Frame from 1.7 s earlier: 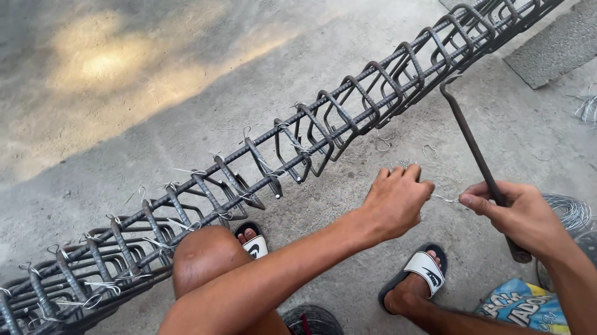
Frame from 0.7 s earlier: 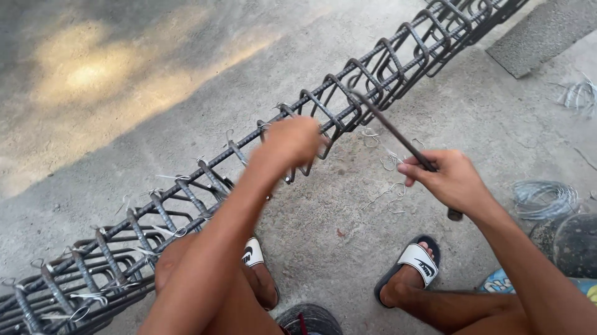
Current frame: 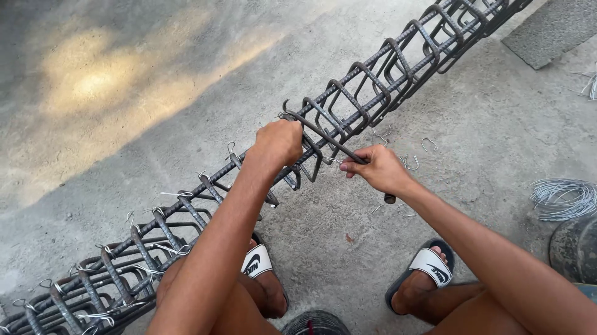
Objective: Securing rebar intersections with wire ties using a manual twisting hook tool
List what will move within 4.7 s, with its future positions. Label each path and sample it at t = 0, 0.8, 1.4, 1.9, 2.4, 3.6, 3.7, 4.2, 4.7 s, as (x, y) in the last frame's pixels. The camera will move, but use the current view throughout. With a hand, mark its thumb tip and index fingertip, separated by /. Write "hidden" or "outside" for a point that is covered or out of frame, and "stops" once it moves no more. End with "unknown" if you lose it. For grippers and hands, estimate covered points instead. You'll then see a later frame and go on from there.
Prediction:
metal T-handled twisting hook: (336, 145) (323, 125) (322, 119) (317, 108) (321, 107) (351, 119) (355, 122) (419, 170) (382, 214)
short silver wire tie: (332, 160) (323, 152) (326, 152) (329, 151) (332, 149) (339, 139) (338, 138) hidden hidden
left hand: (294, 148)/(291, 146) (292, 144)/(289, 145) (297, 146)/(294, 144) (304, 144)/(302, 143) (331, 154)/(304, 146) (324, 141)/(305, 136) (322, 138)/(307, 137) (331, 123)/(311, 140) (325, 127)/(305, 120)
right hand: (344, 170)/(342, 169) (330, 156)/(330, 151) (334, 148)/(332, 142) (338, 145)/(334, 138) (336, 142)/(333, 136) (359, 142)/(364, 141) (363, 145)/(367, 144) (429, 190)/(442, 199) (403, 225)/(403, 235)

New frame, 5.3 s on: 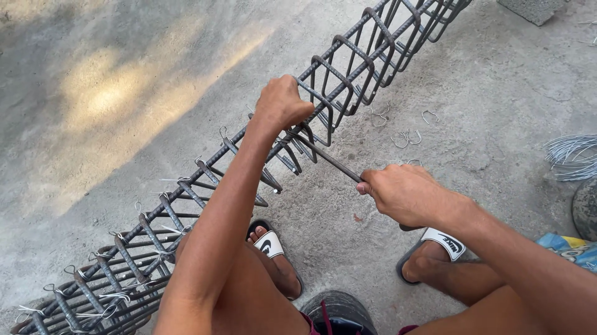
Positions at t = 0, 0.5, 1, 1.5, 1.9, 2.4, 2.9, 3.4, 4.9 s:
metal T-handled twisting hook: (350, 173) (350, 174) (349, 173) (355, 164) (352, 170) (349, 178) (362, 171) (354, 175) (358, 161)
short silver wire tie: (293, 131) (293, 127) (293, 128) (295, 128) (294, 132) (293, 131) hidden hidden (300, 116)
left hand: (307, 108)/(294, 107) (296, 111)/(295, 116) (298, 116)/(293, 120) (299, 116)/(296, 119) (303, 118)/(300, 120) (299, 121)/(300, 121) (306, 114)/(293, 112) (310, 108)/(296, 121) (292, 111)/(297, 115)
right hand: (360, 186)/(374, 199) (369, 185)/(377, 204) (364, 184)/(373, 204) (370, 174)/(385, 191) (385, 194)/(388, 190) (395, 227)/(380, 188) (400, 200)/(381, 161) (414, 236)/(366, 177) (405, 242)/(364, 160)

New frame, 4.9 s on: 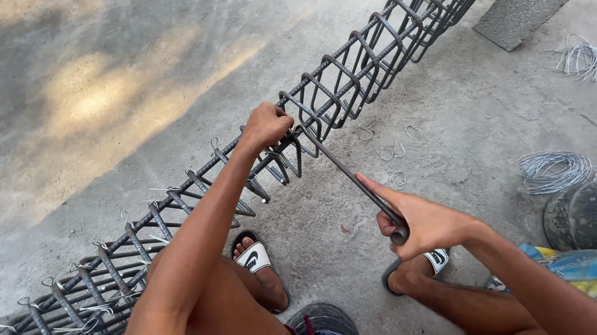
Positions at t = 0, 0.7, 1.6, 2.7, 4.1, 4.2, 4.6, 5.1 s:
metal T-handled twisting hook: (350, 174) (361, 166) (352, 169) (348, 185) (353, 180) (351, 187) (357, 180) (386, 175)
short silver wire tie: (293, 130) (288, 131) (297, 136) (302, 141) (297, 139) (298, 139) (296, 143) (305, 147)
left hand: (285, 126)/(289, 129) (284, 126)/(284, 120) (288, 134)/(287, 139) (295, 142)/(291, 151) (284, 135)/(281, 147) (286, 139)/(284, 150) (277, 142)/(279, 151) (287, 138)/(289, 141)
right hand: (396, 252)/(355, 173) (420, 207)/(362, 164) (406, 228)/(368, 168) (379, 266)/(366, 198) (383, 254)/(366, 185) (383, 260)/(368, 193) (388, 257)/(376, 183) (446, 221)/(430, 195)

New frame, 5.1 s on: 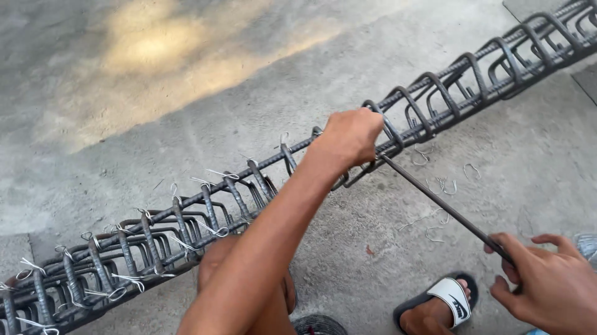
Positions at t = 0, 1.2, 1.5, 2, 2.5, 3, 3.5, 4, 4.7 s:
metal T-handled twisting hook: (448, 208) (463, 187) (458, 185) (441, 151) (399, 130) (391, 151) (413, 123) (414, 138) (391, 158)
left hand: (362, 140)/(364, 145) (368, 144)/(361, 149) (365, 147)/(360, 148) (346, 133)/(342, 122) (360, 156)/(328, 120) (362, 153)/(328, 116) (361, 149)/(328, 118) (365, 144)/(353, 142) (358, 147)/(351, 144)
right hand: (503, 279)/(493, 247) (496, 205)/(529, 212) (490, 206)/(513, 211) (460, 189)/(457, 207) (416, 166)/(402, 149) (412, 182)/(395, 169) (429, 162)/(419, 142) (433, 187)/(428, 169) (394, 202)/(390, 188)

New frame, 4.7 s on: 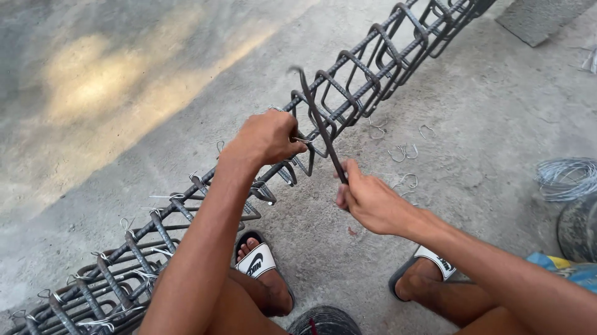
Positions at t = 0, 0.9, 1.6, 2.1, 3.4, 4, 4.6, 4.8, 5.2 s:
metal T-handled twisting hook: (330, 149) (338, 143) (330, 148) (335, 140) (315, 114) (303, 119) (323, 114) (345, 121) (369, 158)
left hand: (300, 146)/(294, 145) (304, 140)/(298, 149) (304, 143)/(298, 157) (303, 143)/(301, 155) (306, 138)/(300, 143) (310, 135)/(302, 136) (308, 125)/(301, 132) stops
right hand: (343, 191)/(338, 177) (347, 173)/(348, 182) (333, 180)/(343, 185) (337, 172)/(348, 177) (318, 155)/(320, 139) (317, 154)/(323, 146) (332, 143)/(333, 132) (355, 151)/(356, 141) (391, 182)/(384, 174)

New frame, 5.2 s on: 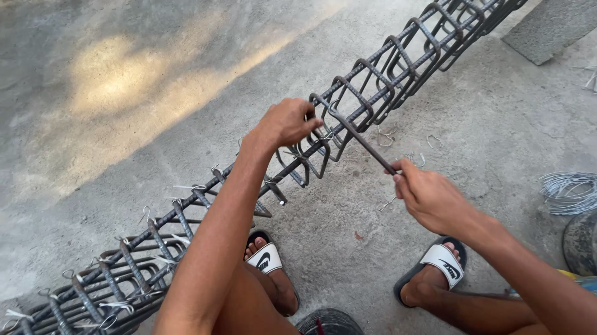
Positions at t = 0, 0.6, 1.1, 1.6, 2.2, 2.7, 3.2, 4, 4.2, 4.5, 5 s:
metal T-handled twisting hook: (378, 157) (352, 191) (338, 212) (365, 184) (373, 203) (341, 160) (317, 159) (312, 160) (309, 155) (311, 156) (317, 153)
left hand: (320, 126)/(313, 128) (252, 131)/(251, 132) (252, 140)/(251, 139) (266, 117)/(259, 108) (303, 99)/(295, 92) (257, 107)/(251, 106) (265, 84)/(255, 68) (263, 85)/(255, 71) stops
right hand: (399, 180)/(392, 173) (365, 214)/(357, 209) (353, 223)/(344, 223) (378, 196)/(370, 192) (390, 217)/(383, 209) (353, 171)/(345, 156) (326, 163)/(320, 158) (321, 169)/(311, 158) (322, 167)/(314, 159) (324, 166)/(314, 156) (328, 162)/(321, 152)

